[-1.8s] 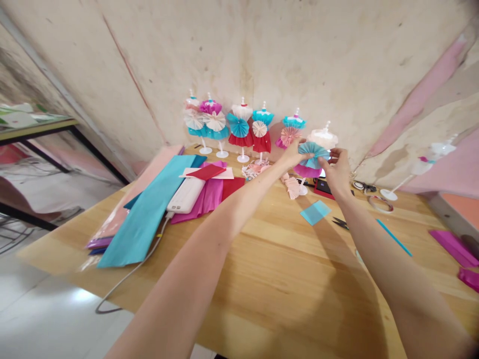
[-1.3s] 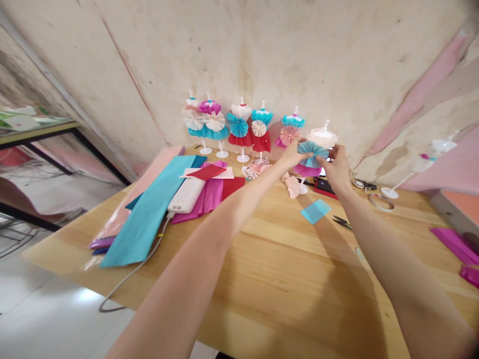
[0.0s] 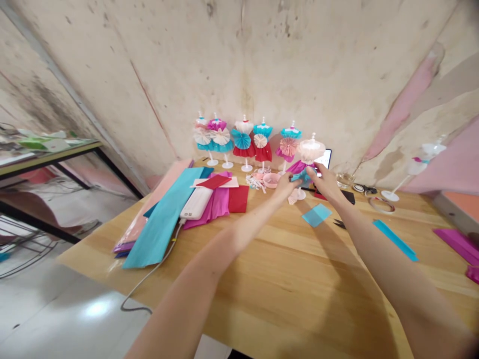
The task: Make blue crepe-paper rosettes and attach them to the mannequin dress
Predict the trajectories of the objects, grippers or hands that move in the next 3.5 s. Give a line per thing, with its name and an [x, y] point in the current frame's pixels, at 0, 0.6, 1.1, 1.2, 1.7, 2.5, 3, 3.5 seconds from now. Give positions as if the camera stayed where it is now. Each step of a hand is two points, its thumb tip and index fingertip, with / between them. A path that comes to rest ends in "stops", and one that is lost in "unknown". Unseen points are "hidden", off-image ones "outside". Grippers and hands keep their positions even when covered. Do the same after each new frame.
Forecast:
blue crepe-paper rosette: [303, 177] [297, 181] [310, 174] [311, 171] [313, 177] [313, 175] [312, 178] [306, 163]
right hand: [310, 169]/[311, 164] [310, 182]/[310, 183] [315, 172]/[316, 173] [316, 172]/[316, 171] [317, 177]/[318, 171] [317, 174]/[315, 176] [315, 178]/[316, 177] [312, 162]/[319, 156]

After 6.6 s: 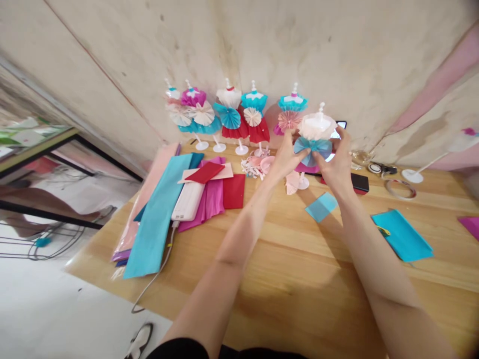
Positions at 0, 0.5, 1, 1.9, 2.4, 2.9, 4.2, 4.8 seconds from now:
blue crepe-paper rosette: [312, 149] [314, 151] [314, 152] hidden hidden [294, 162] [345, 194] hidden
mini mannequin with cream top and magenta skirt: [313, 144] [315, 146] [313, 148] [310, 152] [312, 153] [308, 163] [364, 196] [312, 203]
right hand: [315, 151]/[337, 126] [320, 152]/[340, 125] [321, 153]/[357, 128] [330, 150]/[326, 152] [329, 150]/[333, 144] [325, 156]/[330, 145] [385, 212]/[386, 195] [336, 230]/[339, 204]

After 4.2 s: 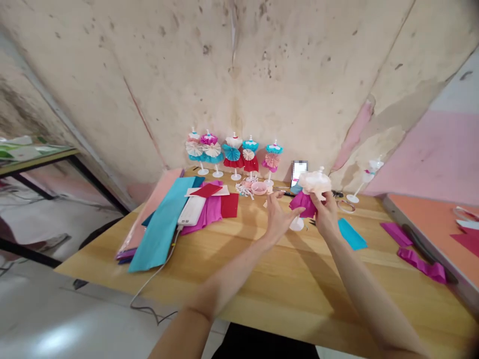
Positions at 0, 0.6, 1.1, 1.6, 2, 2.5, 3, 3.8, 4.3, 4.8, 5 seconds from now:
mini mannequin with cream top and magenta skirt: [308, 194] [283, 202] [282, 199] stops
thin roll of tape: [346, 207] [346, 207] [341, 202] [335, 197] [315, 242] [313, 232] [311, 227] [296, 204] hidden hidden hidden
left hand: [302, 208]/[284, 194] [287, 210]/[279, 192] [284, 209]/[276, 184] [279, 207]/[271, 188] [319, 254]/[310, 246] [313, 256]/[300, 239] [297, 232]/[296, 230] [289, 206]/[283, 205] [286, 201]/[280, 200] stops
right hand: [312, 195]/[313, 190] [294, 209]/[296, 198] unknown

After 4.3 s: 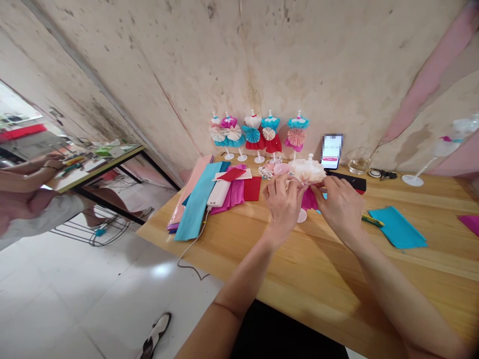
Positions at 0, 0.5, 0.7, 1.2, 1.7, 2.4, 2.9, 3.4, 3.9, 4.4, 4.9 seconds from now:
left hand: [307, 188]/[300, 186] [306, 186]/[299, 184] [305, 185]/[299, 184] [304, 183]/[294, 174] [303, 189]/[301, 186] [297, 191]/[299, 187] [302, 184]/[287, 157] [305, 181]/[286, 152] [304, 183]/[288, 150] [305, 184]/[290, 151] [303, 191]/[297, 186]

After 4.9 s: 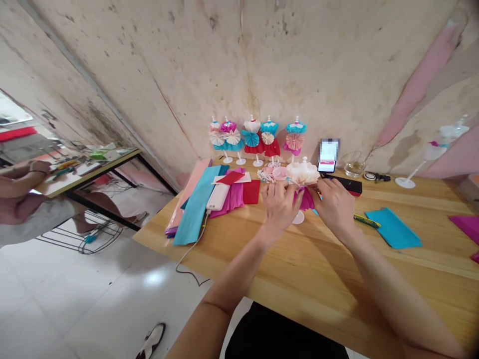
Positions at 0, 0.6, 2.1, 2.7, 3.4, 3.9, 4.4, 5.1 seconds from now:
left hand: [303, 193]/[297, 188] [307, 206]/[307, 197] [307, 186]/[280, 153] [306, 185]/[282, 151] [304, 187]/[289, 150] [309, 199]/[294, 153] [304, 192]/[290, 151] [300, 191]/[284, 153]
right hand: [312, 187]/[314, 191] [312, 188]/[310, 189] [314, 187]/[313, 192] [304, 194]/[307, 189] [317, 191]/[308, 190] [315, 195]/[306, 191] [315, 198]/[307, 197] [352, 195]/[345, 186]

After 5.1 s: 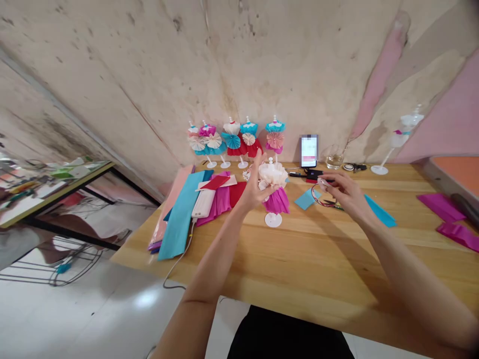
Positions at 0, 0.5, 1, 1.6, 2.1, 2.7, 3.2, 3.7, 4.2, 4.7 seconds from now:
thin roll of tape: [325, 193] [377, 193] stops
left hand: [279, 187]/[260, 152] [281, 194]/[256, 165] [280, 189]/[254, 159] [276, 187]/[244, 157] [277, 188]/[248, 158] [274, 191]/[242, 160] [271, 185]/[238, 160] [271, 191]/[269, 185] [263, 186]/[264, 184] [272, 188]/[266, 179]
right hand: [329, 186]/[322, 177] [368, 192]/[372, 177] [334, 183]/[336, 174] [281, 189]/[279, 187] [281, 188]/[279, 187] [282, 190]/[272, 177] [275, 189]/[273, 176] [276, 192]/[272, 184] [275, 194]/[276, 182] [275, 194]/[281, 182]

